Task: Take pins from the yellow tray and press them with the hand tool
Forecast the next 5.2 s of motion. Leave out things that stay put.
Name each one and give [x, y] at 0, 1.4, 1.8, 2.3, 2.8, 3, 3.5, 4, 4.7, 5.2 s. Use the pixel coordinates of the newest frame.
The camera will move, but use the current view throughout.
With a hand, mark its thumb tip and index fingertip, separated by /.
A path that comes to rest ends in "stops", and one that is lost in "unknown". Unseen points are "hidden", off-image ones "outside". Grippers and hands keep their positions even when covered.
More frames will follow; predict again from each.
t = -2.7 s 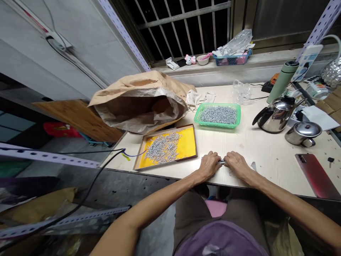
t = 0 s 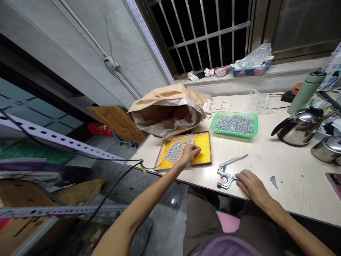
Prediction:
silver hand press pliers: [230, 176] [229, 174] [229, 175] [230, 174] [238, 173] [240, 174] [238, 170] [225, 173] [229, 172] [229, 172]
left hand: [201, 150]/[200, 152] [227, 182]/[218, 184] [227, 181]/[218, 184] [222, 180]/[217, 185] [235, 182]/[238, 167] [237, 181]/[237, 170] [239, 176]/[240, 168] [244, 190]/[248, 181] [201, 148]/[203, 150] [209, 160]/[212, 160]
right hand: [238, 179]/[235, 178] [240, 179]/[237, 179] [238, 184]/[235, 158] [239, 181]/[239, 167] [243, 184]/[243, 170] [244, 179]/[244, 173] [242, 172]/[243, 168] [226, 169]/[225, 169] [230, 122]/[226, 115] [239, 175]/[236, 174]

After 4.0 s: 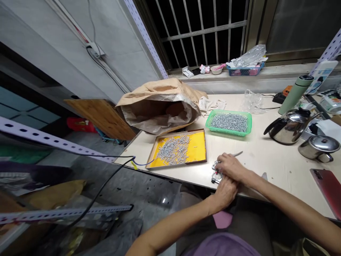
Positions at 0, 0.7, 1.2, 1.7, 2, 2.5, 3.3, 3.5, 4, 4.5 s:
silver hand press pliers: [220, 171] [224, 170] [224, 170] [225, 170] [224, 169] [225, 170] [227, 171] [227, 170] [228, 171] [237, 170]
small metal pin: hidden hidden [206, 156] [210, 163] [212, 166] [216, 174] [215, 175] [215, 174] [215, 173] hidden
left hand: [238, 186]/[242, 178] [196, 147]/[198, 148] [204, 158]/[207, 158] [207, 173]/[208, 175] [207, 174]/[208, 176] [220, 173]/[213, 176] [219, 177]/[213, 178] [218, 177]/[213, 179] [217, 173]/[214, 176] [231, 176]/[232, 164]
right hand: [221, 166]/[219, 167] [226, 121]/[223, 114] [234, 173]/[231, 171] [236, 177]/[233, 176] [236, 176]/[233, 176] [236, 175]/[234, 176] [234, 183]/[231, 156] [234, 181]/[231, 156] [234, 175]/[233, 166] [237, 176]/[237, 166]

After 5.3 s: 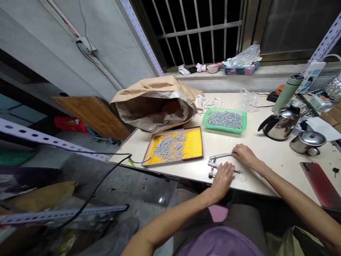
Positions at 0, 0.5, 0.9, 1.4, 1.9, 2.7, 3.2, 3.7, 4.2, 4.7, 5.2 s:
silver hand press pliers: [221, 164] [215, 163] [215, 163] [215, 163] [221, 163] [222, 163] [222, 162] [229, 162] [229, 162] [219, 166] [218, 165]
left hand: [231, 173]/[235, 166] [234, 197]/[235, 193] [181, 144]/[182, 146] [181, 141]/[183, 142] [212, 166]/[211, 169] [213, 170]/[208, 174] [211, 168]/[208, 173] [225, 169]/[226, 158] [225, 167]/[227, 161] [236, 181]/[239, 170] [236, 183]/[238, 167]
right hand: [232, 152]/[232, 153] [207, 170]/[208, 168] [216, 132]/[213, 133] [226, 157]/[223, 159] [227, 166]/[225, 167] [227, 172]/[223, 149] [227, 167]/[223, 155] [230, 169]/[229, 159] [230, 165]/[232, 162] [224, 154]/[224, 154] [202, 162]/[201, 156]

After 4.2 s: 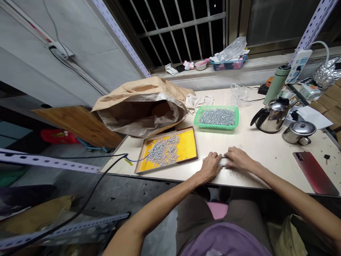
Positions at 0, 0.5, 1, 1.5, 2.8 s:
silver hand press pliers: [223, 161] [214, 166] [215, 163] stops
left hand: [220, 165]/[222, 159] [232, 178]/[234, 167] [233, 180]/[233, 164] [210, 162]/[213, 153] [174, 142]/[174, 146]
right hand: [225, 163]/[227, 159] [219, 153]/[218, 152] [197, 163]/[195, 157] [218, 120]/[217, 119] [233, 169]/[233, 169]

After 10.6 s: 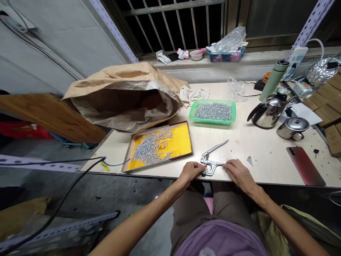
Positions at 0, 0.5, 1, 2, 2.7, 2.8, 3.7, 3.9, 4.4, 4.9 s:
silver hand press pliers: [213, 161] [213, 162] [213, 163] [221, 160] [221, 157] [216, 158] [212, 158] stops
small metal pin: hidden hidden hidden hidden hidden hidden hidden hidden [176, 141] [201, 162]
left hand: [208, 166]/[203, 170] [208, 168]/[202, 173] [206, 169]/[203, 175] [219, 166]/[222, 153] [221, 162]/[222, 155] [222, 167]/[225, 158] [190, 162]/[194, 159] [168, 143]/[170, 144] [175, 143]/[176, 145] [202, 163]/[199, 164]
right hand: [227, 167]/[222, 166] [230, 166]/[221, 166] [222, 170]/[219, 150] [224, 169]/[223, 154] [224, 160]/[226, 155] [226, 155]/[227, 152] [201, 163]/[201, 163] [198, 162]/[196, 156] [209, 121]/[206, 115] [223, 165]/[221, 164]

